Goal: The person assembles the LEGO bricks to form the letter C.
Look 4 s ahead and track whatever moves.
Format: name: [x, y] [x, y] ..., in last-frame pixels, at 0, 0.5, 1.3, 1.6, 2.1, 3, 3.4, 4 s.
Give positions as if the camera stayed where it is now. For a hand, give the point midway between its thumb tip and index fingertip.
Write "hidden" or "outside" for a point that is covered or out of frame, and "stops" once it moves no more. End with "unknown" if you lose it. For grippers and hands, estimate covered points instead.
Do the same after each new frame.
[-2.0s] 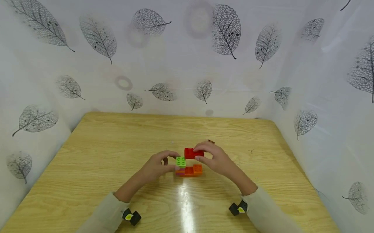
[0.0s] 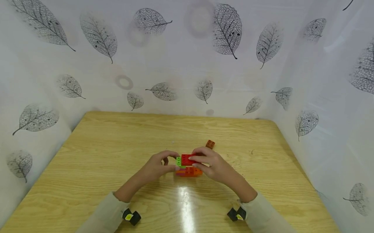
right hand: [191, 164] [191, 164] [192, 165] [191, 165] [192, 163] [211, 142] [210, 144] [208, 145]

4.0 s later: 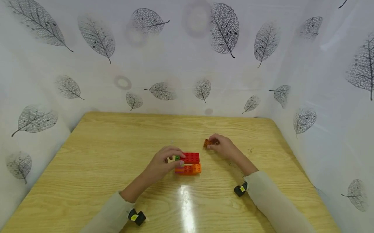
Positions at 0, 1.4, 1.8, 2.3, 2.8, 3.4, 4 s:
small brown LEGO brick: [207, 143] [200, 161] stops
right hand: [208, 144] [201, 166] stops

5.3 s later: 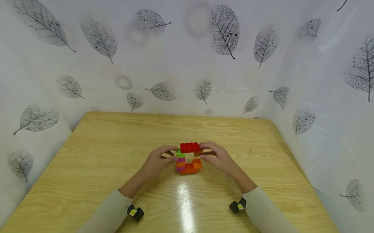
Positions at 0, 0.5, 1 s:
long red LEGO brick: [190, 148] [189, 140] [187, 141]
small brown LEGO brick: [198, 153] [197, 145] [195, 145]
left hand: [178, 154] [179, 143] [178, 143]
right hand: [199, 153] [197, 145] [195, 143]

